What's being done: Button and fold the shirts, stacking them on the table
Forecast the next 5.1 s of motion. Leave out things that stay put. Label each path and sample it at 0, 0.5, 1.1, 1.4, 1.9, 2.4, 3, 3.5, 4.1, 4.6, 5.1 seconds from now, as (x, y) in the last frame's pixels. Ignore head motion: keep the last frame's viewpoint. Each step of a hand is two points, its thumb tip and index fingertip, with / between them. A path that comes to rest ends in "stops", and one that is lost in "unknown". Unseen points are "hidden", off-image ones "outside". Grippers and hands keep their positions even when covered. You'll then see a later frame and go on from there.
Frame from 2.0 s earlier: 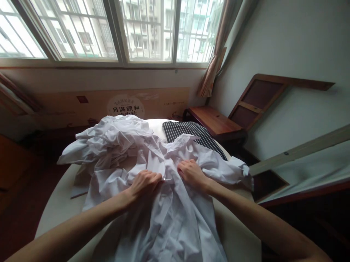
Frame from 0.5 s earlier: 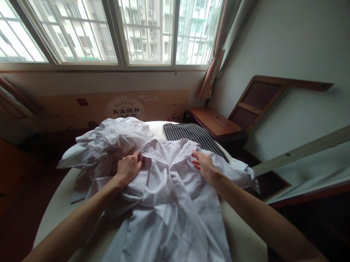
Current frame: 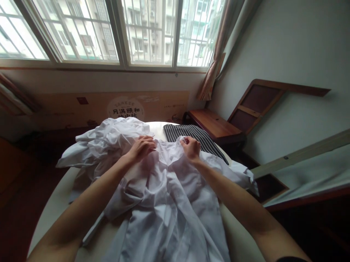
white button-up shirt: (172, 198) (171, 194) (171, 192) stops
left hand: (156, 149)/(156, 150) (169, 144)/(169, 143) (169, 146)/(170, 145) (167, 141)/(167, 142) (171, 142)/(171, 143) (171, 141)/(170, 142) (172, 141)/(171, 142) (171, 141)/(171, 141) (170, 140)/(166, 138) (172, 141)/(173, 142) (162, 138)/(162, 137)
right hand: (182, 141)/(182, 142) (175, 142)/(174, 141) (175, 143)/(173, 142) (175, 142)/(173, 143) (173, 143)/(172, 142) (174, 144)/(174, 142) (174, 144)/(173, 141) (173, 142)/(172, 141) (174, 145)/(173, 144) (174, 145)/(173, 145) (186, 138)/(186, 140)

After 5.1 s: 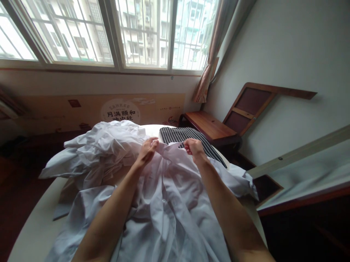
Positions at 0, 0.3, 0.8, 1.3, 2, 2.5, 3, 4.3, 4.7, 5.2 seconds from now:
left hand: (158, 143)/(158, 141) (156, 151)/(155, 150) (150, 150)/(150, 145) (156, 150)/(156, 152) (147, 152)/(158, 145) (158, 139)/(156, 138) (157, 150)/(157, 138) (164, 175)/(168, 174) (166, 158)/(166, 157) (164, 154)/(164, 155)
right hand: (182, 142)/(182, 143) (173, 143)/(175, 143) (181, 143)/(181, 143) (178, 144)/(178, 143) (182, 142)/(176, 137) (177, 136)/(181, 137) (172, 148)/(173, 137) (169, 154)/(167, 155) (170, 155)/(170, 154) (168, 157)/(167, 154)

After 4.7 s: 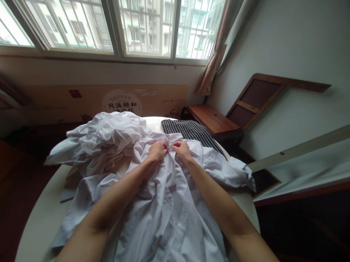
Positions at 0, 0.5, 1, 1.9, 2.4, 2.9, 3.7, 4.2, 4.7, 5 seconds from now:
white button-up shirt: (168, 192) (167, 191) (167, 190) (167, 191) (167, 191) (165, 196) (165, 206) (167, 208) stops
left hand: (167, 150)/(166, 149) (165, 146)/(165, 147) (165, 146)/(164, 147) (165, 145)/(166, 147) (165, 145)/(166, 147) (162, 156)/(164, 154) (164, 183)/(161, 162) (165, 169)/(161, 164) (162, 166)/(156, 163) (159, 167)/(156, 165)
right hand: (171, 147)/(171, 146) (168, 148)/(168, 146) (169, 148)/(168, 144) (167, 147)/(168, 145) (166, 146)/(173, 145) (165, 171)/(164, 158) (171, 168)/(170, 166) (178, 161)/(176, 162) (169, 165)/(167, 167) (165, 169)/(164, 172)

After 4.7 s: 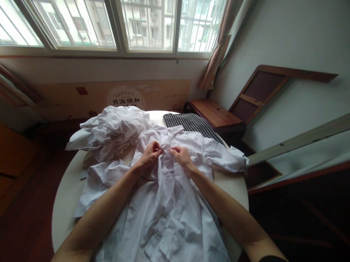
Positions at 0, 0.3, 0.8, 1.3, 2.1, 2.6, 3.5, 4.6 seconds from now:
left hand: (164, 151)/(159, 149) (162, 152)/(159, 151) (172, 150)/(170, 152) (170, 152)/(169, 153) (169, 152)/(168, 153) (169, 152)/(168, 154) (169, 151)/(170, 152) (168, 151)/(171, 152)
right hand: (171, 150)/(169, 153) (166, 153)/(166, 156) (171, 154)/(169, 153) (175, 150)/(177, 147) (174, 151)/(175, 147) (173, 153)/(172, 148) stops

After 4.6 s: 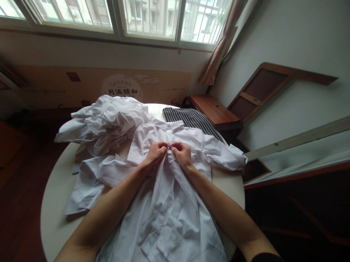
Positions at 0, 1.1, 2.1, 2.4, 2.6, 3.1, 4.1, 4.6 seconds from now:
white button-up shirt: (168, 181) (168, 182) (169, 182) (169, 182) (169, 182) (168, 183) (167, 181) (167, 160)
left hand: (167, 147)/(171, 148) (168, 147)/(168, 148) (168, 147)/(168, 149) (168, 147)/(168, 149) (168, 147)/(168, 150) (167, 145)/(168, 149) (146, 130)/(143, 130) (131, 92)/(129, 91)
right hand: (172, 147)/(171, 146) (170, 147)/(170, 147) (172, 147)/(171, 146) (170, 149)/(170, 147) (170, 149)/(169, 148) (169, 148)/(167, 148) (192, 134)/(193, 131) (198, 107)/(196, 104)

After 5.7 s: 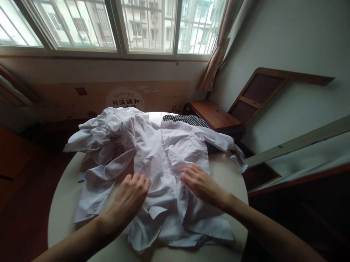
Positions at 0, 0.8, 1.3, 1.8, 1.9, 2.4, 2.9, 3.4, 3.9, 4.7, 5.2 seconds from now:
white button-up shirt: (168, 171) (169, 173) (169, 182) stops
left hand: (146, 193)/(149, 195) (159, 211)/(153, 214) outside/(149, 259) (166, 168)/(163, 166) (166, 169)/(163, 165) (167, 168)/(168, 165) (166, 166)/(167, 165) (168, 167)/(165, 168) (165, 165)/(164, 168) stops
right hand: (186, 185)/(180, 183) (180, 223)/(177, 208) (207, 237)/(207, 240) (167, 169)/(170, 165) (168, 168)/(171, 166) (172, 170)/(171, 167) (176, 167)/(173, 168) (171, 167)/(169, 168) (170, 163)/(169, 165) (168, 166)/(165, 166) (168, 166)/(167, 167)

